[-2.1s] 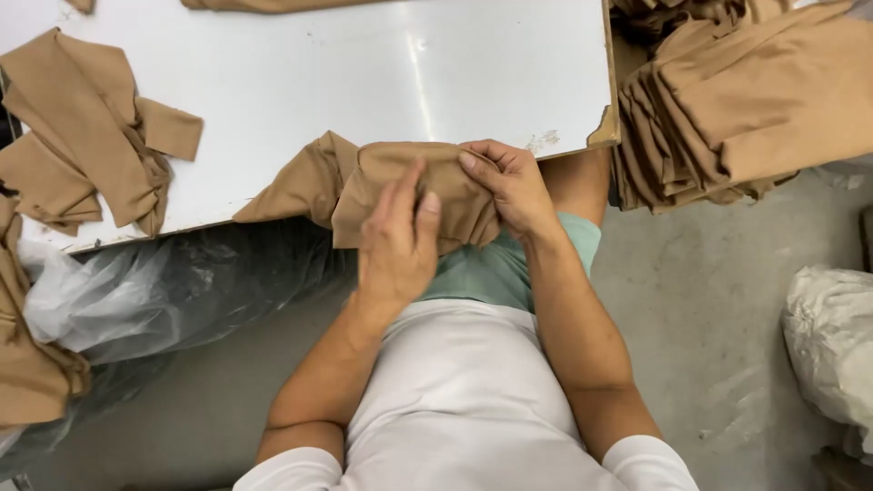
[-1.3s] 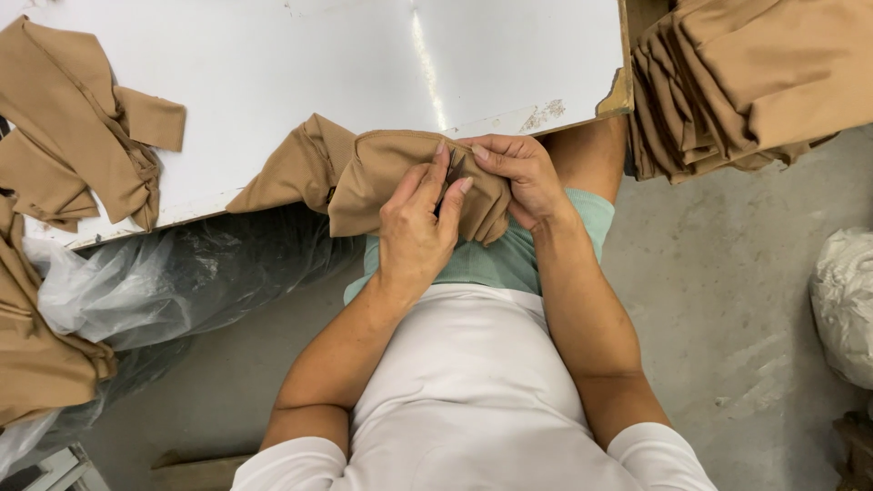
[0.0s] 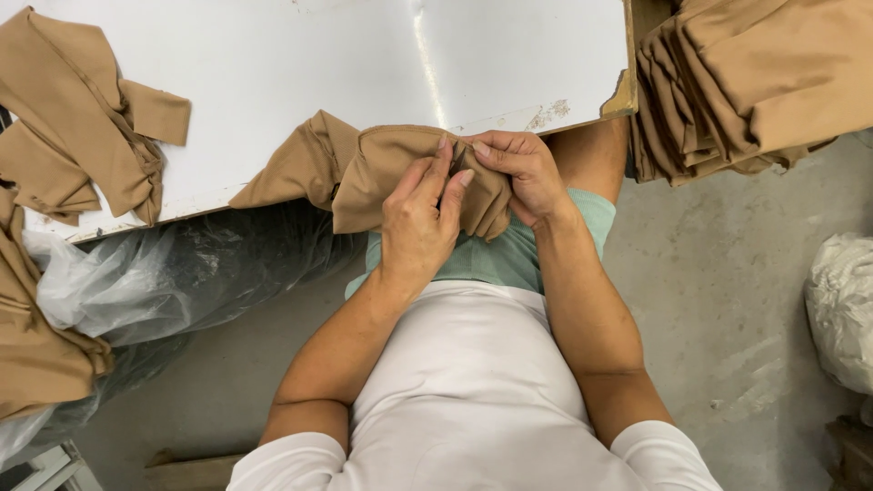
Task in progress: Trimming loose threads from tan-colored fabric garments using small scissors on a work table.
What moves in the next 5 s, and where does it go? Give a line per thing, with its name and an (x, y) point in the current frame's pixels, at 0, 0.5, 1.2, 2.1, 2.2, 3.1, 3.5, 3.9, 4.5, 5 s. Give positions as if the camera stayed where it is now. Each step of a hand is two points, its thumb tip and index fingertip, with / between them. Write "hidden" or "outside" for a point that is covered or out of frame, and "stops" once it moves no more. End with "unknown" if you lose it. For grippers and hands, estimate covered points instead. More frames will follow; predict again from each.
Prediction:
tan fabric garment: (371, 177) (369, 178) (348, 178) (333, 181) (334, 181) (336, 180) (332, 178) (294, 175) (315, 183) (331, 182)
blue-handled thread snips: (442, 194) (440, 185) (423, 194) (406, 180) (407, 175) (384, 174) (372, 179) (348, 199) (383, 163) (402, 157)
left hand: (467, 173)/(450, 139) (461, 173)/(440, 137) (451, 175)/(429, 133) (450, 165)/(426, 157) (447, 160)/(430, 157) (402, 162)/(412, 178) (397, 159)/(415, 173) (348, 151)/(358, 164) (438, 161)/(413, 130) (427, 130)/(422, 133)
right hand: (476, 146)/(456, 142) (467, 153)/(450, 153) (460, 156)/(441, 148) (434, 161)/(425, 141) (432, 163)/(424, 141) (425, 175)/(425, 169) (441, 157)/(438, 156) (404, 183)/(404, 174) (428, 136)/(426, 125) (432, 142)/(428, 129)

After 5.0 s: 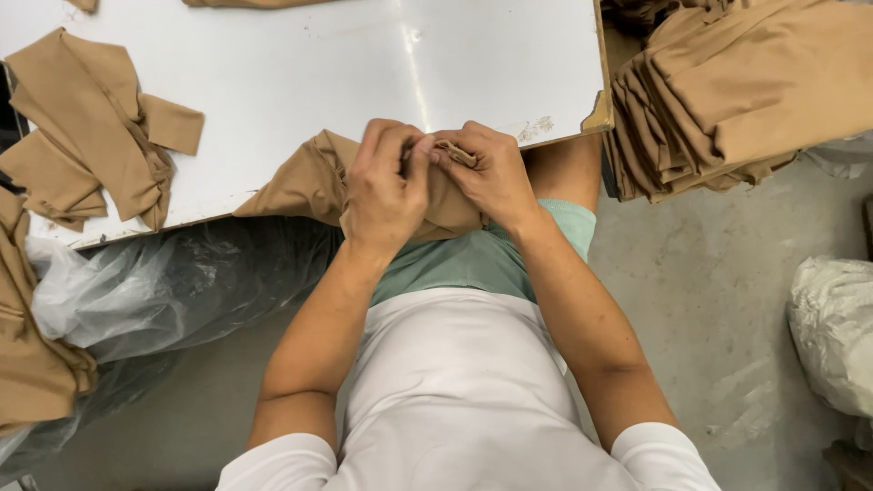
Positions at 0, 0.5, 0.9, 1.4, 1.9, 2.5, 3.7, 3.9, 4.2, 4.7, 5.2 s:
tan fabric garment: (338, 184) (343, 184) (331, 184) (334, 182) (393, 224) (399, 175) (385, 175) (385, 165) (384, 153) (397, 154) (423, 146)
blue-handled thread snips: (405, 161) (414, 168) (402, 164) (392, 164) (340, 181) (281, 135) (323, 55) (274, 43) (248, 28) (167, 19) (368, 135)
left hand: (428, 137)/(423, 140) (438, 147)/(435, 144) (409, 138)/(408, 149) (416, 145)/(416, 160) (330, 126)/(336, 137) (273, 171)/(275, 131) (330, 69)/(325, 77) (284, 42)/(276, 57) (306, 26)/(299, 25) (220, 8)/(204, 1) (420, 113)/(396, 130)
right hand: (432, 151)/(428, 140) (432, 155)/(432, 138) (450, 154)/(455, 151) (439, 179)/(432, 162) (404, 222)/(402, 209) (338, 91)/(326, 74) (357, 102)/(365, 98) (389, 84)/(404, 87) (378, 62)/(380, 73) (431, 46)/(437, 63) outside/(424, 12)

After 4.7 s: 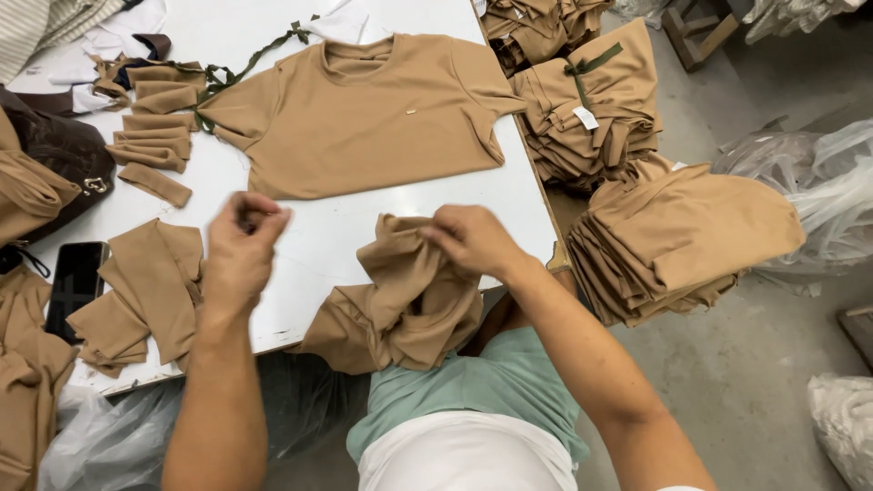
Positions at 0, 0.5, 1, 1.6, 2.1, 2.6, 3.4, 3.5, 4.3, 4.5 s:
tan fabric garment: (402, 300) (422, 294) (425, 313) (404, 368) (415, 410) (439, 361) (433, 366) (434, 366) (423, 368) (422, 363)
blue-handled thread snips: (250, 221) (381, 288) (392, 284) (231, 351) (299, 364) (375, 323) (389, 309) (395, 313) (373, 315) (380, 317)
left hand: (285, 212)/(275, 209) (419, 271)/(402, 283) (424, 260)/(403, 262) (282, 338)/(271, 305) (332, 356)/(320, 342) (411, 326)/(385, 302) (428, 298)/(417, 300) (435, 303)/(423, 303) (417, 304)/(408, 305) (419, 304)/(415, 307)
right hand: (426, 227)/(430, 237) (432, 199)/(420, 207) (444, 250)/(443, 193) (475, 293)/(461, 286) (484, 365)/(460, 358) (455, 318)/(445, 308) (456, 331)/(458, 325) (441, 339)/(445, 323) (416, 375)/(417, 356) (414, 368)/(416, 364)

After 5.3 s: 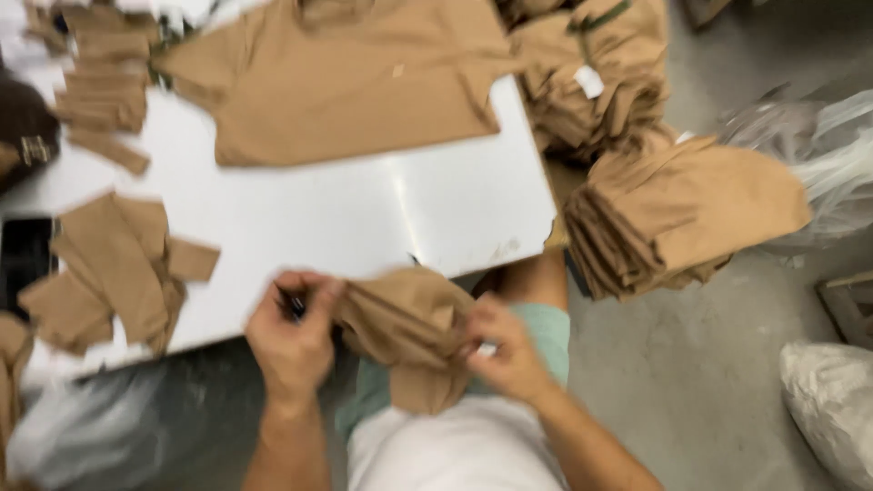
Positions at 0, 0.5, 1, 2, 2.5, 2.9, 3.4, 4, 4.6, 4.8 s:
tan fabric garment: (409, 334) (420, 327) (421, 317) (408, 300) stops
blue-handled thread snips: (293, 303) (337, 302) hidden hidden hidden hidden hidden hidden hidden (434, 328)
left hand: (332, 280)/(316, 285) (375, 288)/(362, 283) (336, 270)/(331, 261) (458, 321)/(441, 284) (459, 319)/(442, 286) (459, 320)/(442, 287) (458, 318)/(442, 285) stops
right hand: (462, 345)/(468, 349) (458, 300)/(462, 280) (463, 274)/(454, 275) (473, 285)/(454, 281) (473, 286)/(453, 282) (472, 287)/(451, 284) (472, 288)/(452, 285) (470, 285)/(449, 282) (469, 292)/(450, 290) (461, 296)/(447, 293)

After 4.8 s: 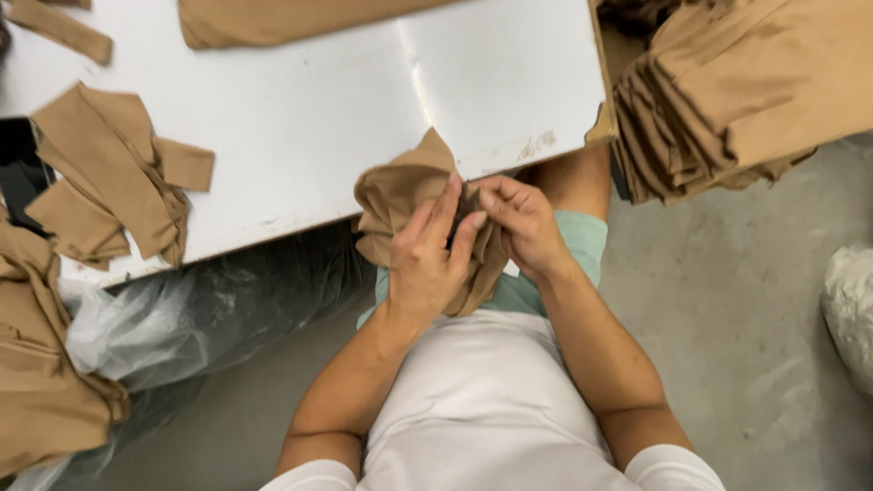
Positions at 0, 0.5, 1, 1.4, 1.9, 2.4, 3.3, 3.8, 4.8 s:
tan fabric garment: (416, 205) (439, 233) (439, 232) (430, 204) (425, 201) (427, 201) (423, 203) stops
blue-handled thread snips: (452, 232) (452, 222) (443, 217) (437, 231) (450, 233) (452, 237) (451, 237) (445, 240) (429, 243)
left hand: (477, 216)/(457, 175) (477, 207)/(464, 162) (464, 207)/(455, 166) (460, 217)/(447, 178) (475, 220)/(459, 184) (477, 225)/(462, 190) (473, 225)/(462, 190) (469, 224)/(455, 192) (462, 225)/(451, 191)
right hand: (484, 194)/(468, 191) (463, 197)/(449, 179) (467, 185)/(456, 178) (474, 178)/(465, 176) (479, 194)/(465, 175) (470, 199)/(454, 184) (475, 202)/(456, 184) (473, 202)/(454, 184) (468, 207)/(450, 201)

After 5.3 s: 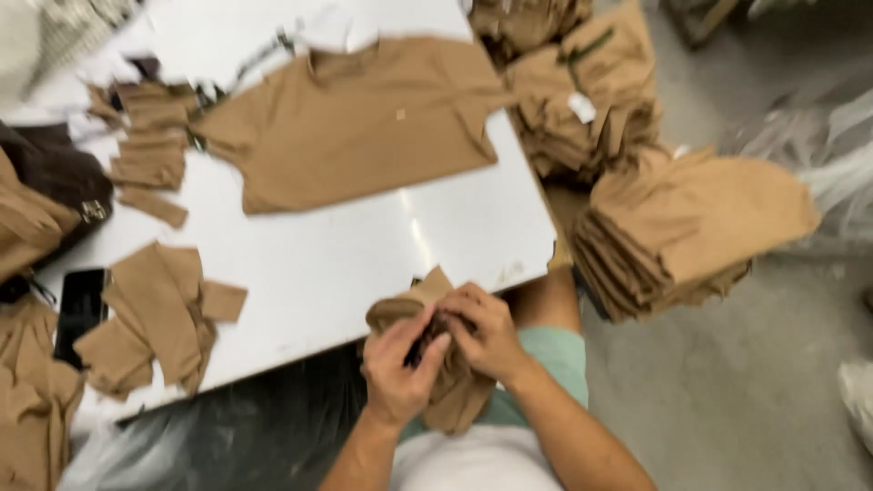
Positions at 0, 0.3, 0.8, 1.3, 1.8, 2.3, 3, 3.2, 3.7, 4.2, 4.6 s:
tan fabric garment: (430, 348) (433, 342) (450, 337) (444, 331) (439, 341) (434, 342) (439, 346) (437, 345) (427, 348) (427, 331) (433, 359)
blue-handled thread snips: (419, 346) (422, 351) (393, 307) (425, 344) (407, 338) (396, 342) (388, 338) (377, 342) (377, 325) (383, 334) (389, 342)
left hand: (443, 335)/(430, 307) (449, 338)/(433, 310) (395, 297)/(402, 274) (464, 333)/(443, 311) (423, 314)/(426, 322) (413, 315)/(417, 326) (408, 321)/(412, 337) (398, 317)/(397, 325) (382, 295)/(392, 304) (434, 376)/(446, 376) (424, 338)/(417, 288)
right hand: (448, 312)/(439, 305) (451, 316)/(441, 309) (466, 301)/(461, 283) (467, 313)/(462, 288) (451, 330)/(450, 311) (442, 332)/(440, 315) (457, 320)/(441, 315) (453, 315)/(443, 314) (435, 319)/(430, 318) (459, 342)/(434, 341) (445, 327)/(436, 327)

